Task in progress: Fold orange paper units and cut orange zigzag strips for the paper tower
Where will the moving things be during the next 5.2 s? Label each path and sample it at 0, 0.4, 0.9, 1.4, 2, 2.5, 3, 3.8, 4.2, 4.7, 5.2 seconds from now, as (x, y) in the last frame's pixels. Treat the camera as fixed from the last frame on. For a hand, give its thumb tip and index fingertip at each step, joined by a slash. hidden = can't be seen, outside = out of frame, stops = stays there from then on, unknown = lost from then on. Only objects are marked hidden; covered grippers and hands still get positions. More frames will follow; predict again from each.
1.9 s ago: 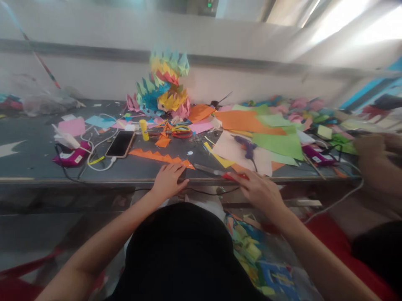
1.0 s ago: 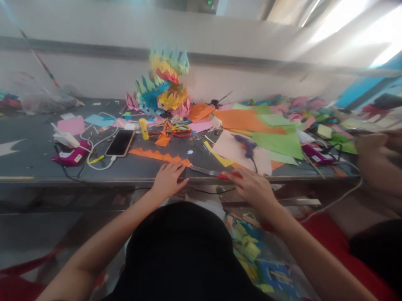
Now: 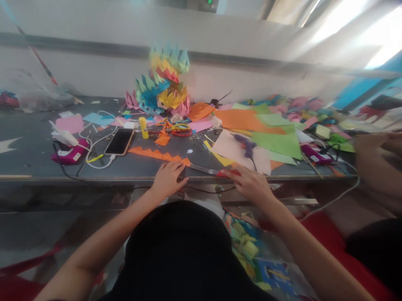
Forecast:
red utility knife: (219, 173) (222, 170) (222, 173) (226, 169) (218, 172) (221, 172) (226, 172) (218, 172) (223, 175) (231, 171) (215, 166)
left hand: (187, 177)/(186, 165) (187, 177)/(186, 165) (187, 177)/(186, 165) (187, 177)/(187, 165) (187, 177)/(185, 165) (188, 177)/(186, 165) (188, 177)/(186, 165) (187, 177)/(183, 164) (187, 177)/(183, 165) (185, 161)/(183, 161) (184, 159)/(186, 157)
right hand: (237, 178)/(223, 171) (239, 175)/(225, 169) (239, 178)/(223, 172) (243, 174)/(229, 167) (235, 176)/(220, 170) (239, 175)/(222, 171) (244, 174)/(229, 169) (234, 176)/(219, 170) (241, 179)/(225, 173) (238, 176)/(231, 167) (219, 168)/(213, 160)

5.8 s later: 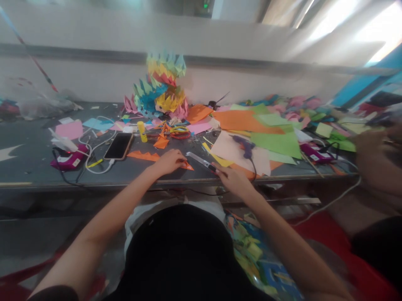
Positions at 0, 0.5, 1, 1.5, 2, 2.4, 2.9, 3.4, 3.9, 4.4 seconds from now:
orange zigzag paper strip: (158, 158) (157, 160) (149, 161) (149, 166) (148, 166) stops
left hand: (184, 164)/(187, 161) (185, 168)/(185, 162) (180, 161)/(180, 163) (181, 171)/(179, 172) (180, 169)/(178, 171) (180, 166)/(173, 171) (178, 165)/(173, 171) (178, 164)/(173, 171) (178, 164)/(173, 171) (173, 157)/(172, 160)
right hand: (218, 170)/(212, 163) (220, 170)/(215, 165) (223, 171)/(218, 163) (224, 181)/(213, 174) (229, 179)/(215, 171) (225, 180)/(211, 174) (227, 179)/(212, 172) (230, 178)/(214, 170) (230, 175)/(215, 169) (228, 175)/(218, 167)

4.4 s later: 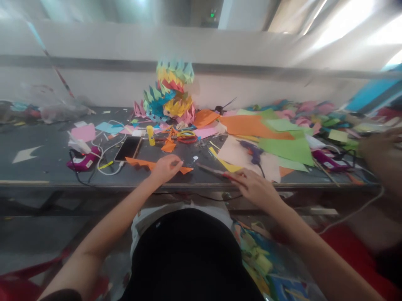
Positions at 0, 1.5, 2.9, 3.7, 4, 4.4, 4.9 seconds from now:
orange zigzag paper strip: (155, 166) (165, 163) (166, 158) stops
red utility knife: (225, 175) (223, 165) stops
left hand: (180, 161)/(179, 163) (200, 163)/(196, 160) (188, 163)/(191, 161) (190, 163)/(194, 162) (191, 165)/(196, 164) (191, 165)/(196, 164) (189, 166)/(194, 168)
right hand: (236, 180)/(226, 172) (205, 159)/(207, 151) (209, 166)/(205, 164) (202, 167)/(201, 167) stops

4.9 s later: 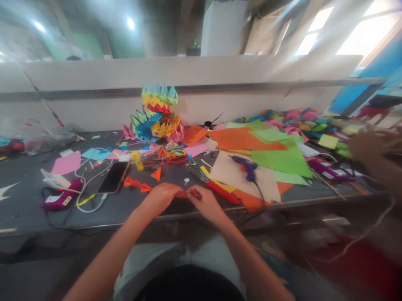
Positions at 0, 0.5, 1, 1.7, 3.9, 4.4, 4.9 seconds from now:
orange zigzag paper strip: (151, 189) (150, 192) (148, 195) (146, 199) (138, 202) (140, 201) (144, 193)
left hand: (176, 194)/(183, 195) (178, 196)/(183, 197) (180, 196)/(184, 196) (180, 202)/(177, 207) (174, 200)/(173, 191) (175, 201)/(174, 192) (172, 194)/(177, 192)
right hand: (189, 195)/(187, 196) (189, 196)/(186, 195) (189, 195)/(187, 189) (187, 204)/(182, 205) unknown

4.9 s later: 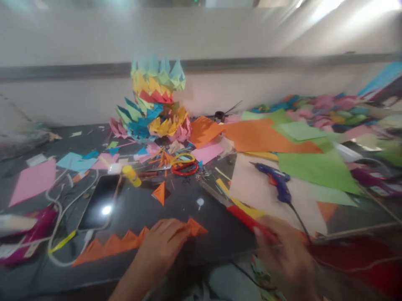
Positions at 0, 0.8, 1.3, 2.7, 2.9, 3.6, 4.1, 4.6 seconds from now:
orange zigzag paper strip: (142, 237) (148, 230) (141, 234) (135, 240) stops
red utility knife: (237, 212) (248, 222) (237, 228) (238, 244) (244, 239) (240, 241) stops
right hand: (253, 230)/(252, 219) (254, 227)/(240, 211) (246, 228)/(231, 213) (242, 253)/(231, 234) (245, 250)/(234, 227) (242, 254)/(231, 233) stops

